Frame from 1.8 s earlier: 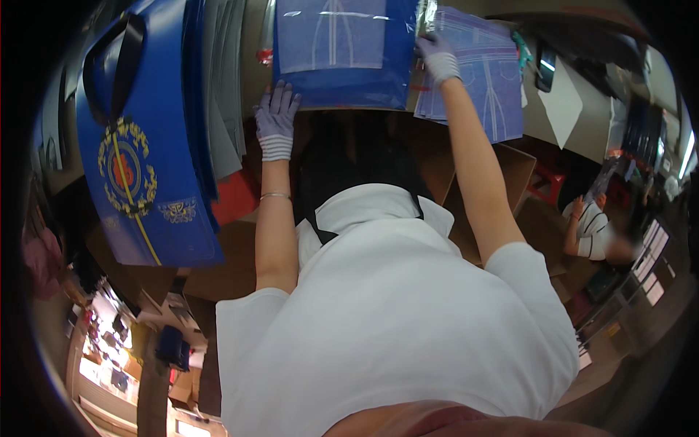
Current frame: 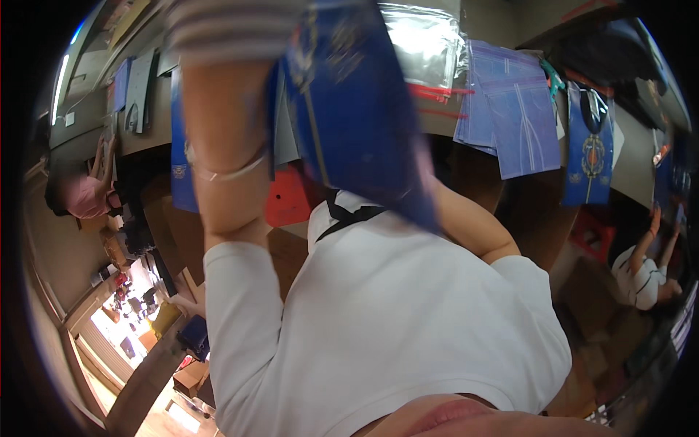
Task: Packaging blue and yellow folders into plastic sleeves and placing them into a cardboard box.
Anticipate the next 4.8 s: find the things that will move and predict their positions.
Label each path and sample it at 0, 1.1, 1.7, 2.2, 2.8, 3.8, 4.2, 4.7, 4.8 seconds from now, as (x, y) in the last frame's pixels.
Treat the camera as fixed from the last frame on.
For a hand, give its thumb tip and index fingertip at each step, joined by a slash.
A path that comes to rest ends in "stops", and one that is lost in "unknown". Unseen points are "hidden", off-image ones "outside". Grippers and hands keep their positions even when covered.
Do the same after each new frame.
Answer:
blue and yellow shirt-shaped folder: (349, 104) (549, 133) (513, 141) (542, 130) (470, 126) (472, 130) (455, 146) (478, 131) (470, 151)
clear plastic sleeve with red strip: (421, 49) (383, 60) (373, 58) (394, 51) (380, 44) (387, 43) (395, 43) (380, 50) (389, 51)
left hand: outside (395, 84)/(394, 72) (402, 58)/(400, 63) (386, 24)/(388, 28) (409, 49)/(402, 44) (368, 47)/(360, 45) (372, 52)/(365, 49) (359, 71)/(355, 69) (360, 63)/(357, 63)
right hand: (324, 184)/(320, 98) (547, 199)/(560, 193) (522, 202)/(533, 193) (546, 196)/(553, 190) (509, 177)/(510, 167) (512, 182)/(511, 174) (513, 194)/(509, 188) (513, 190)/(512, 179) (516, 206)/(514, 197)

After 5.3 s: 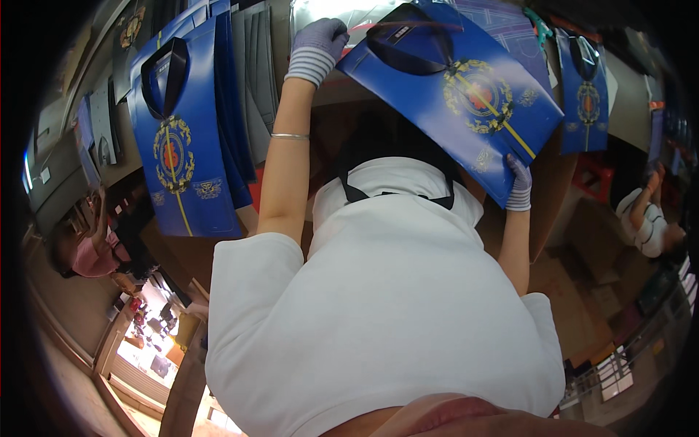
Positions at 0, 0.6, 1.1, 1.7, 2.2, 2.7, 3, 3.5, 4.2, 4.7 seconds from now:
blue and yellow shirt-shaped folder: (470, 93) (476, 90) (487, 88) (450, 72) (445, 64) (443, 59) (440, 60) (438, 59) (447, 67) (452, 70)
clear plastic sleeve with red strip: (360, 16) (390, 18) (405, 18) outside outside outside (426, 1) (420, 9) (441, 21) (452, 64)
left hand: (346, 34)/(341, 31) (363, 44)/(357, 46) (362, 47)/(356, 46) (365, 20)/(372, 25) (368, 23)/(361, 26) (375, 29)/(364, 32) (358, 22)/(344, 22) (361, 58)/(363, 54) (360, 35)/(360, 32) (395, 166)/(397, 156)
right hand: (510, 154)/(507, 145) (505, 158)/(510, 145) (505, 157)/(511, 147) (462, 140)/(460, 147) (478, 3)/(480, 1) (482, 4)/outside (497, 12)/(493, 8) (511, 74)/(510, 68) (514, 32)/(510, 32) (540, 145)/(541, 135)

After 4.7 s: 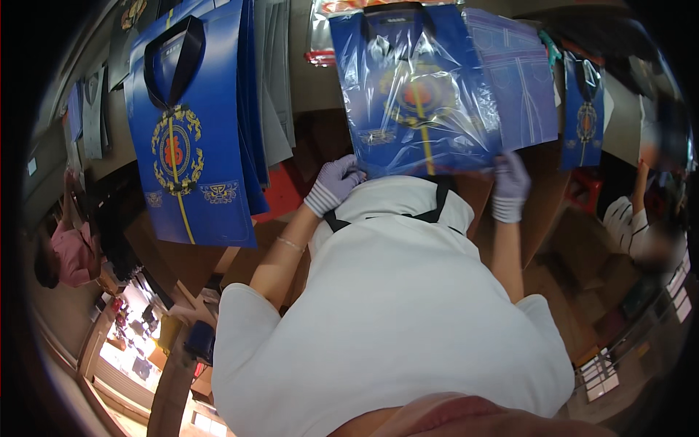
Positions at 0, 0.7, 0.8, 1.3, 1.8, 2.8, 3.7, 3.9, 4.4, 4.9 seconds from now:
blue and yellow shirt-shaped folder: (417, 93) (451, 24) (465, 24) (497, 26) (496, 29) (443, 61) (402, 77) (402, 81) (396, 85) (388, 77)
clear plastic sleeve with red strip: (417, 87) (451, 24) (465, 24) (497, 26) (496, 29) (443, 61) (402, 77) (402, 81) (396, 85) (388, 77)
purple trouser-print paper sheet: (516, 82) (516, 82) (521, 96) (556, 130) (512, 126) (423, 40) (411, 56) (413, 57) (411, 62) (391, 62)
red adhesive backing strip: hidden hidden hidden hidden hidden hidden (422, 104) (421, 90) (413, 103) (425, 94)
left hand: (363, 177)/(366, 169) (405, 118)/(409, 113) (412, 92)/(411, 84) (444, 49)/(444, 49) (476, 50)/(473, 45) (410, 79)/(412, 75) (362, 114)/(373, 118) (366, 109)/(377, 114) (359, 106)/(365, 106) (346, 103)/(369, 106)
right hand: (498, 159)/(500, 150) (510, 123)/(506, 115) (535, 145)/(538, 151) (543, 184)/(540, 182) (497, 183)/(489, 191) (437, 143)/(431, 140) (420, 147)/(422, 143) (384, 121)/(385, 114) (422, 130)/(422, 118) (452, 182)/(448, 167)

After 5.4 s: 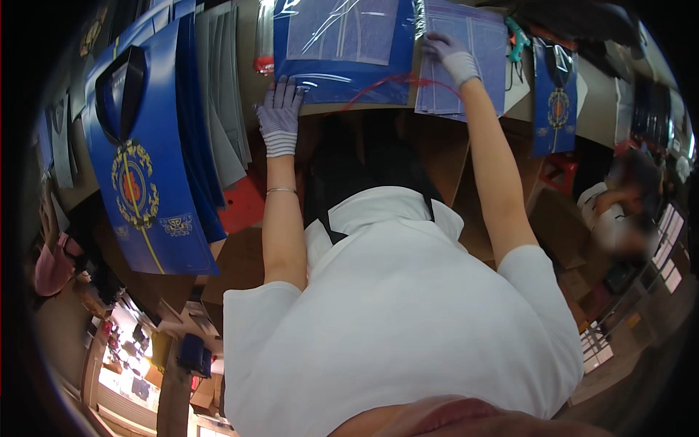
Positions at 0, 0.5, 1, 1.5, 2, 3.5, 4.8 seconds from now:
blue and yellow shirt-shaped folder: (344, 44) (526, 70) (562, 95) (579, 113) stops
clear plastic sleeve with red strip: (344, 44) (526, 70) (562, 95) (579, 113) stops
purple trouser-print paper sheet: (342, 27) (450, 43) (533, 76) (588, 113) stops
blue and yellow shirt-shaped folder: (140, 175) (140, 175) (140, 175) (138, 147) (471, 53) (551, 138) (531, 151)
clear plastic sleeve with red strip: (264, 38) (264, 38) (264, 38) (264, 38) (264, 38) (347, 28) (345, 31)
left hand: (252, 99)/(277, 76) (256, 97)/(283, 78) (298, 84)/(300, 77) (147, 121)/(123, 88) unknown
right hand: (431, 37)/(424, 37) (606, 136)/(608, 121) (555, 88)/(555, 86) (408, 94)/(392, 85) (460, 79)/(459, 61) (529, 201)/(537, 198) (523, 214)/(533, 209)

